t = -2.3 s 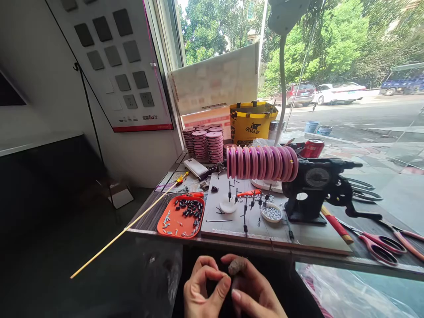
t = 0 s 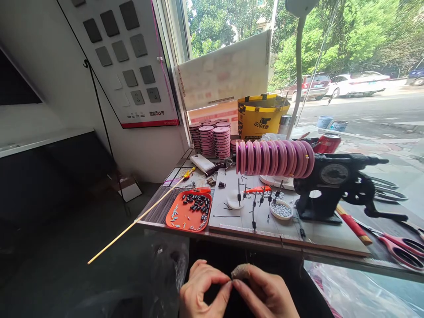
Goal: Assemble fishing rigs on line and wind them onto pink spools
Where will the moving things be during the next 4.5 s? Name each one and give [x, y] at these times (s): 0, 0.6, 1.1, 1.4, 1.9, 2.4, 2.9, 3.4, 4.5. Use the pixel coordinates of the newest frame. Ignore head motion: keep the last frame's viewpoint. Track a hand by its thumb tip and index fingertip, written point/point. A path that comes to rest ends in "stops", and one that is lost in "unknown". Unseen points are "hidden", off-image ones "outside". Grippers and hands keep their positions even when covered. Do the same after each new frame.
thin clear fishing line: [232, 278] [247, 260] stops
left hand: [230, 279]/[231, 289] [228, 281]/[228, 288] [228, 281]/[229, 288] [226, 282]/[229, 288] [220, 279]/[227, 290] stops
right hand: [233, 281]/[232, 289] [236, 285]/[237, 292] [237, 284]/[237, 292] [236, 286]/[236, 292] [238, 282]/[235, 291] [237, 285]/[236, 295] [236, 281]/[236, 296] [235, 283]/[237, 293] [238, 279]/[235, 293]

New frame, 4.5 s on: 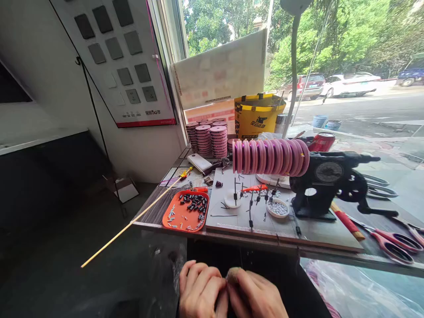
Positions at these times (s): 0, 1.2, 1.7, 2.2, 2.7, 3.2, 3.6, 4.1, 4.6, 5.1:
right hand: [235, 279]/[232, 293] [265, 251]/[263, 237] [273, 205]/[273, 210] [282, 203]/[280, 206] [258, 278]/[265, 293] [262, 270]/[265, 280] [288, 218]/[284, 213] [242, 285]/[242, 283] unknown

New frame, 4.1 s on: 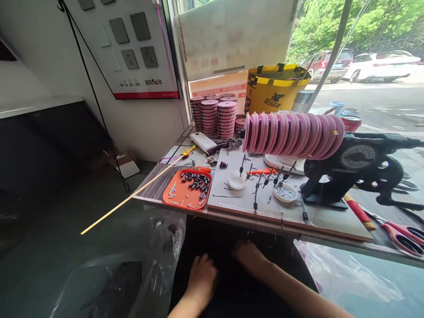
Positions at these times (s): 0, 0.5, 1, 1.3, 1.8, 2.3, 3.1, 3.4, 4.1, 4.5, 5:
thin clear fishing line: hidden hidden hidden hidden hidden hidden hidden hidden [288, 199] [250, 240] [251, 239]
small white bead: hidden hidden hidden [287, 190] [243, 266] [246, 271] [244, 266] [246, 265] [239, 263] [235, 263] [237, 267]
left hand: [214, 276]/[219, 283] [208, 274]/[214, 279] [218, 269]/[224, 275] [218, 268]/[227, 272] [245, 268]/[241, 269] [251, 272]/[241, 269] [245, 266]/[237, 263] [250, 267]/[240, 262] [241, 264]/[232, 258] [241, 271]/[230, 252] [245, 274]/[235, 264]

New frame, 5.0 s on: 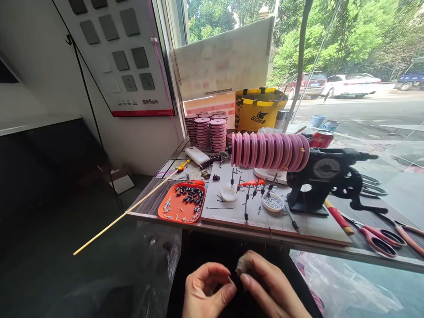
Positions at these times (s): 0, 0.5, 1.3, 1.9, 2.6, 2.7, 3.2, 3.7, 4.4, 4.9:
thin clear fishing line: [242, 250] [242, 251] [242, 253] [242, 252] [242, 251] [242, 251] [242, 251] [242, 252] [230, 268] [242, 199]
left hand: [238, 286]/[228, 277] [237, 282]/[230, 282] [231, 282]/[231, 289] [233, 280]/[233, 287] [232, 280]/[233, 289] [232, 280]/[232, 289] [228, 279]/[229, 288] [224, 278]/[230, 291] [226, 269]/[223, 278] [244, 196]/[238, 200]
right hand: [240, 277]/[245, 289] [235, 278]/[238, 289] [232, 280]/[236, 293] [234, 279]/[238, 290] [235, 277]/[237, 288] [235, 275]/[237, 287] [233, 276]/[237, 286] [231, 279]/[237, 291] [276, 215]/[274, 217] [276, 201]/[275, 202]

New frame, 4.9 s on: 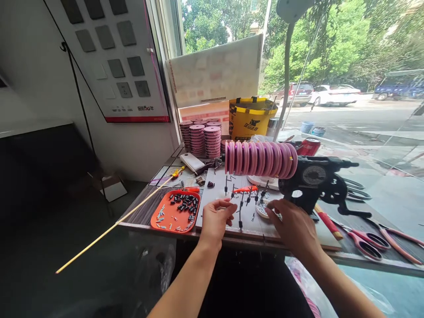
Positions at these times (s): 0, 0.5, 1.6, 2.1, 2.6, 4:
thin clear fishing line: [237, 208] [232, 226] hidden hidden hidden [240, 210]
left hand: [239, 204]/[233, 208] [227, 241]/[221, 242] unknown
right hand: [271, 208]/[270, 209] [245, 210]/[236, 209] [211, 298]/[202, 290] [206, 315]/outside [242, 203]/[233, 192] [248, 212]/[242, 203]

